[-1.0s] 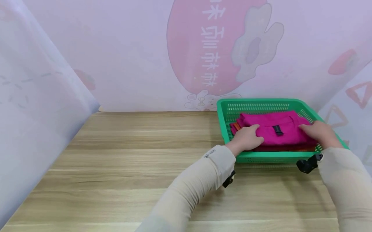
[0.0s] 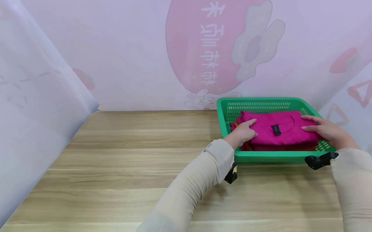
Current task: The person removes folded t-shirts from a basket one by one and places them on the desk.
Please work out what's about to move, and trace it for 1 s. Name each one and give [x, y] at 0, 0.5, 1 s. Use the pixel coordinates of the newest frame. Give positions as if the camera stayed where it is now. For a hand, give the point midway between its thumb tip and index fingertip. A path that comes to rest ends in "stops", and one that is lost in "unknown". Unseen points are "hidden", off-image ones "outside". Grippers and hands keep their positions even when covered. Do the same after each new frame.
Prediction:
left hand: [249, 126] [249, 123] [244, 119]

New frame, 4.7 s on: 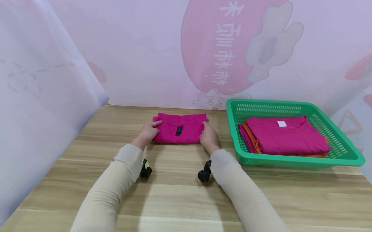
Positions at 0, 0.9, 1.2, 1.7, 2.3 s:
left hand: [154, 126] [153, 126] [150, 123] [151, 116] [174, 109]
right hand: [196, 126] [194, 125] [190, 121] [192, 114] [206, 111]

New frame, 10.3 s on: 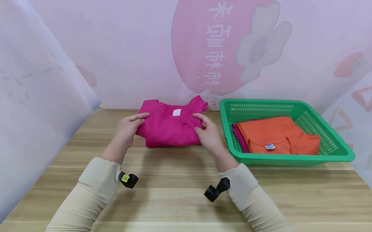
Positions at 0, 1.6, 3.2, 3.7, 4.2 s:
magenta t-shirt with white tag: hidden [123, 128] [119, 136] stops

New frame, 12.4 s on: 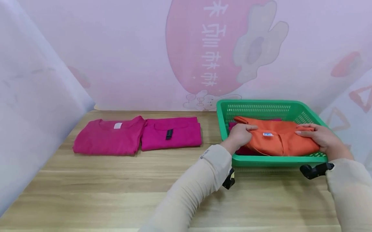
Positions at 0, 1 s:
orange t-shirt: [278, 137] [269, 130]
left hand: [245, 132] [234, 124]

